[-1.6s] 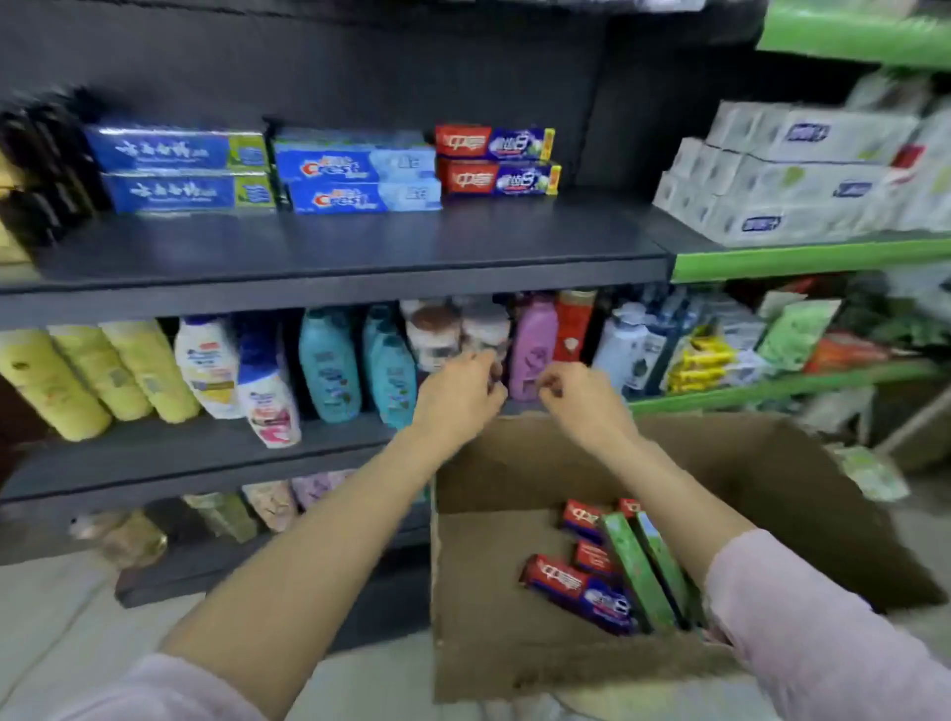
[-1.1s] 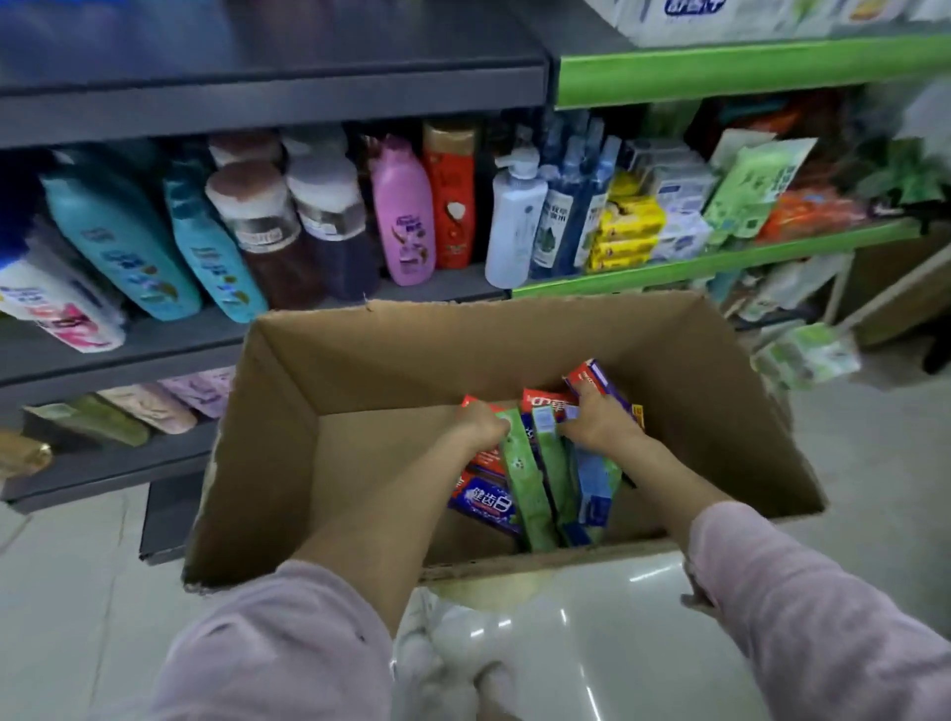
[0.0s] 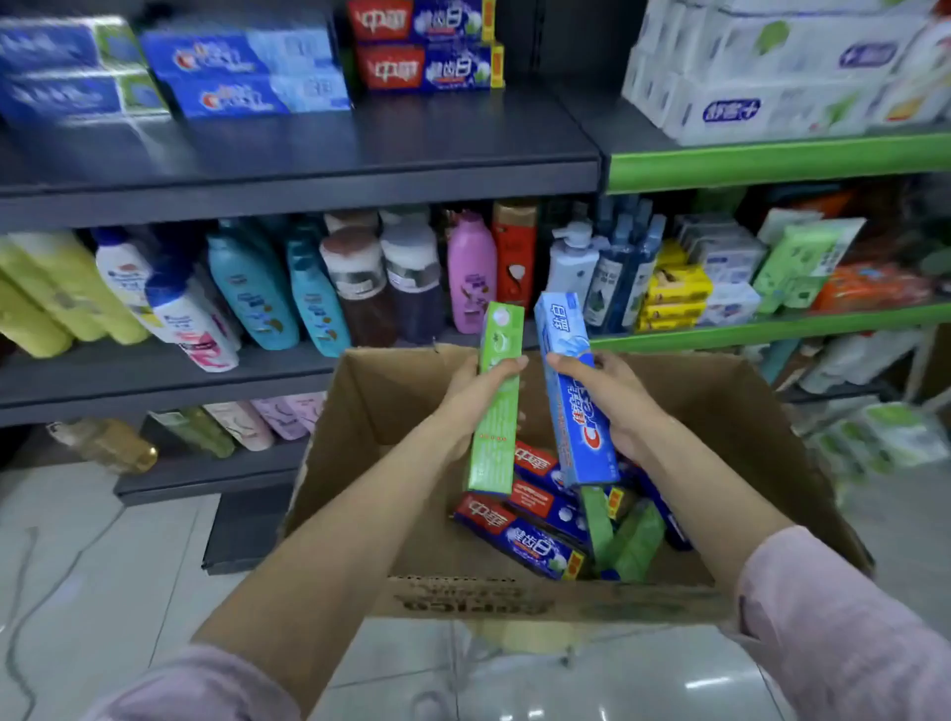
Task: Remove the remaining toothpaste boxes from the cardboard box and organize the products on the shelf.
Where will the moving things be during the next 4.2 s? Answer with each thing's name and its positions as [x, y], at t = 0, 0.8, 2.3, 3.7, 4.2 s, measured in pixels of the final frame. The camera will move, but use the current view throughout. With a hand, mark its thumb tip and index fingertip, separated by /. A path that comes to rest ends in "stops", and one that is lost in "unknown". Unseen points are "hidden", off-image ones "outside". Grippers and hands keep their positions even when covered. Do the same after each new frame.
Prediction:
blue Crest toothpaste box: [574, 389] [202, 93] [242, 111] stops
green and blue Crest toothpaste box: [496, 398] outside [127, 3] hidden hidden
green and blue Crest toothpaste box: [597, 523] [597, 523] [597, 523] [597, 523] [592, 499]
green and blue Crest toothpaste box: [636, 543] [636, 543] [636, 543] [636, 543] [616, 560]
left hand: [529, 363]/[513, 363] [68, 48]/[15, 16] [144, 65]/[117, 4] [547, 413]/[539, 418] [613, 492]/[594, 498]
right hand: [549, 354]/[562, 362] [228, 66]/[253, 9] [227, 26]/outside [602, 423]/[601, 412] [611, 508]/[655, 470]

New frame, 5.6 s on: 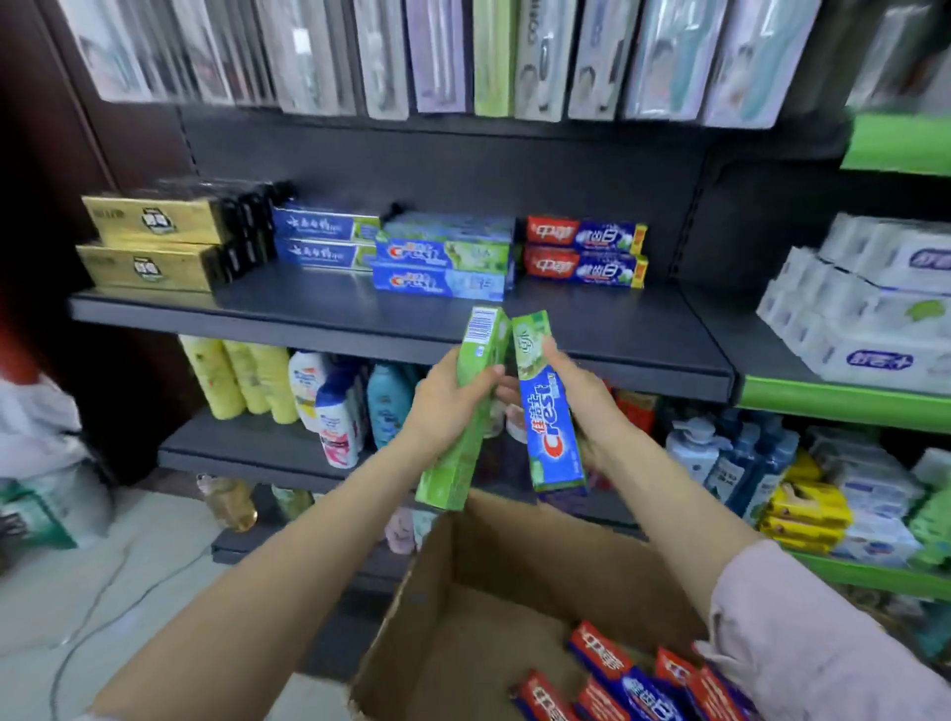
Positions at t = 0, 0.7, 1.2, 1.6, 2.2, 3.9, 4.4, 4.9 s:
green and blue Crest toothpaste box: [464, 409] [373, 235] [403, 250] [405, 244] [428, 257] hidden hidden hidden
green and blue Crest toothpaste box: [547, 404] [415, 249] [416, 283] stops
red and blue Zhonghua toothpaste box: [626, 672] hidden hidden hidden hidden [613, 660] [622, 694] [672, 688]
red and blue Zhonghua toothpaste box: [603, 705] [603, 705] [603, 705] [603, 705] [603, 705] [603, 705] [625, 720] [608, 668]
left hand: [502, 366]/[495, 362] [380, 250]/[367, 216] [399, 273]/[398, 235] [414, 269]/[411, 208] [407, 249]/[416, 229] [594, 713]/[606, 665] [571, 708]/[573, 665] [569, 677]/[577, 634]
right hand: [535, 349]/[511, 378] [425, 250]/[458, 237] [443, 288]/[447, 257] [433, 223]/[445, 224] [455, 263]/[462, 233] [626, 696]/[631, 648] [602, 693]/[622, 664] [640, 652]/[649, 657]

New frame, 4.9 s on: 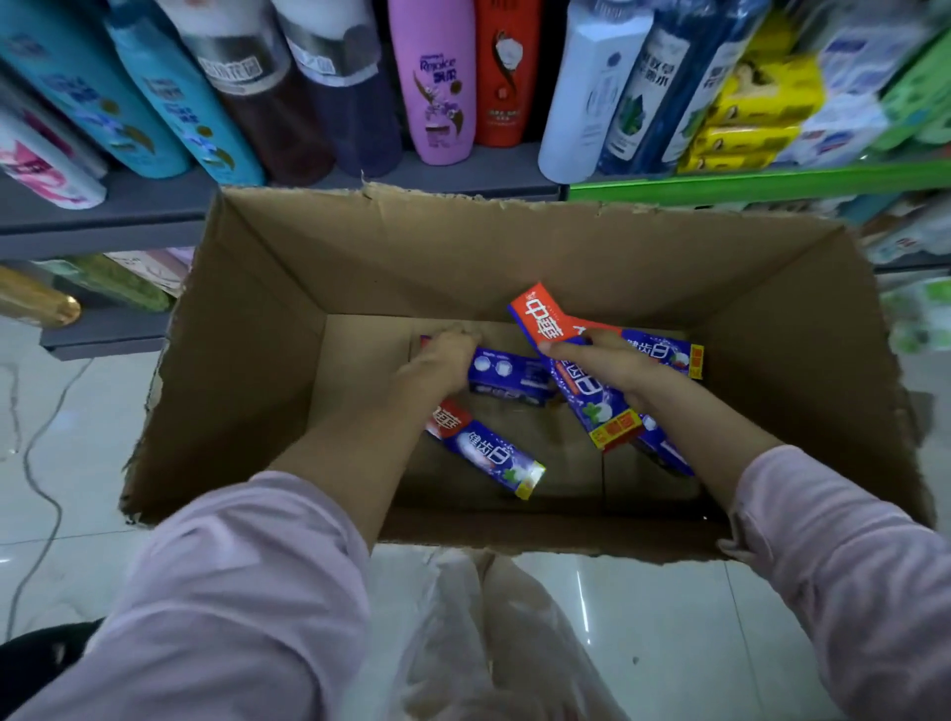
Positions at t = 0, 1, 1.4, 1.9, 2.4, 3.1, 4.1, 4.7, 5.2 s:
red and blue Zhonghua toothpaste box: [574, 366] [373, 52] outside outside outside hidden outside stops
red and blue Zhonghua toothpaste box: [498, 372] [176, 62] outside outside outside outside stops
left hand: [471, 379]/[478, 337] outside/[268, 50] outside unknown
right hand: [537, 344]/[550, 343] outside outside outside outside outside outside [629, 333]/[643, 301] [630, 375]/[646, 332]

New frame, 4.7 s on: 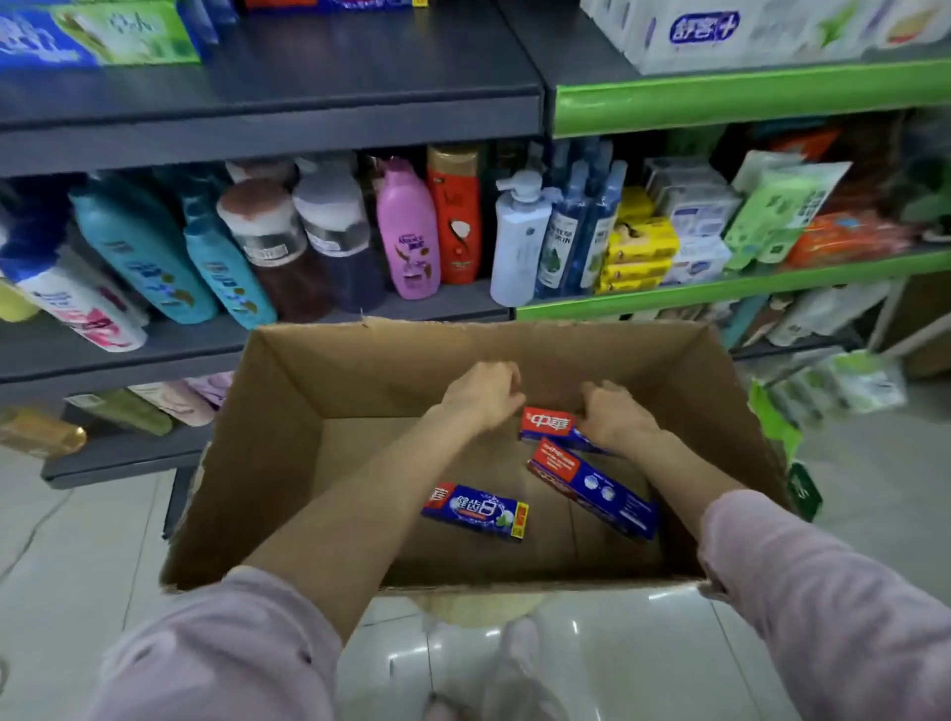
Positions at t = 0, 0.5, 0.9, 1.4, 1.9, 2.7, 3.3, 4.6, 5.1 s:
red and blue Zhonghua toothpaste box: [565, 428] [574, 434] [589, 450] [553, 442] [453, 313] [441, 28] outside outside outside
red and blue Zhonghua toothpaste box: [593, 488] [593, 488] [568, 486] [479, 430] [364, 349] outside outside stops
left hand: [519, 391]/[516, 380] [545, 449]/[555, 422] [528, 492]/[536, 453] [464, 462]/[468, 465] [396, 315]/[418, 303] outside outside [331, 244]/[325, 243] [406, 461]/[406, 446]
right hand: [572, 415]/[581, 390] [586, 453]/[595, 416] [583, 467]/[596, 441] [518, 462]/[539, 449] [397, 346]/[446, 305] outside outside [384, 195]/[372, 190] [446, 456]/[448, 440]

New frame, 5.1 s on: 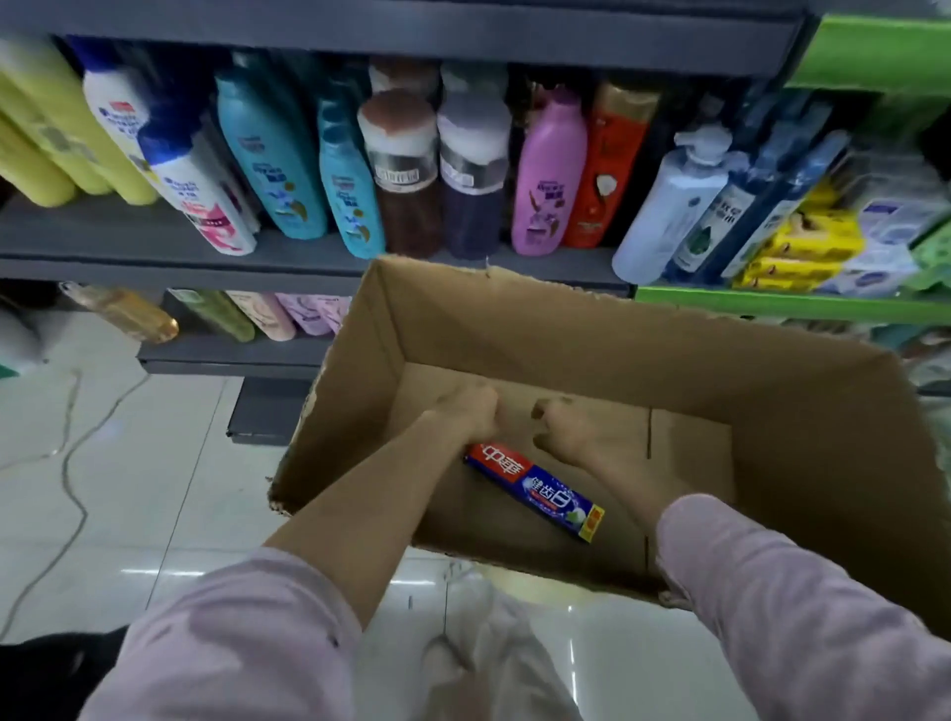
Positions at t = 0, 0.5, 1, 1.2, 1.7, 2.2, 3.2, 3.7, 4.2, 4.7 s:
red and blue Zhonghua toothpaste box: [535, 488] [529, 466] [521, 344] [529, 205] outside outside outside outside outside outside
left hand: [496, 428]/[495, 413] [488, 463]/[498, 422] [482, 337]/[468, 304] [464, 200]/[449, 140] outside outside outside outside outside outside
right hand: [536, 433]/[538, 415] [519, 482]/[522, 436] [509, 386]/[522, 321] [519, 253]/[529, 150] outside outside outside outside outside outside

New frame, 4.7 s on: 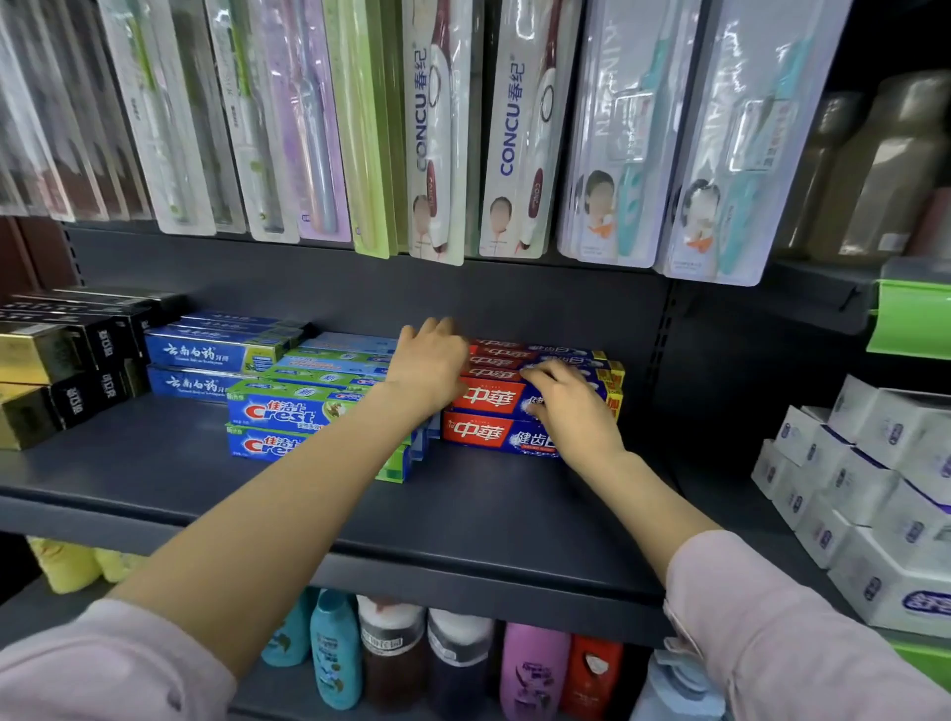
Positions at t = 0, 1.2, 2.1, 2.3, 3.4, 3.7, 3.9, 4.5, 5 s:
red and blue Zhonghua toothpaste box: [528, 398] [529, 401] [525, 404] [520, 405] [526, 401] [504, 397] [560, 404] stops
left hand: [467, 380]/[461, 348] [495, 431]/[497, 349] [472, 312]/[488, 334] [493, 337]/[497, 335] [477, 409]/[482, 337] [426, 379]/[432, 340] [365, 379]/[377, 356] [279, 371]/[282, 384] [283, 375]/[285, 383]
right hand: [527, 397]/[523, 358] [537, 413]/[586, 363] [538, 386]/[572, 353] [536, 388]/[566, 345] [539, 434]/[550, 357] [480, 420]/[490, 342] [413, 425]/[432, 344] [325, 434]/[385, 364] [331, 451]/[383, 363]

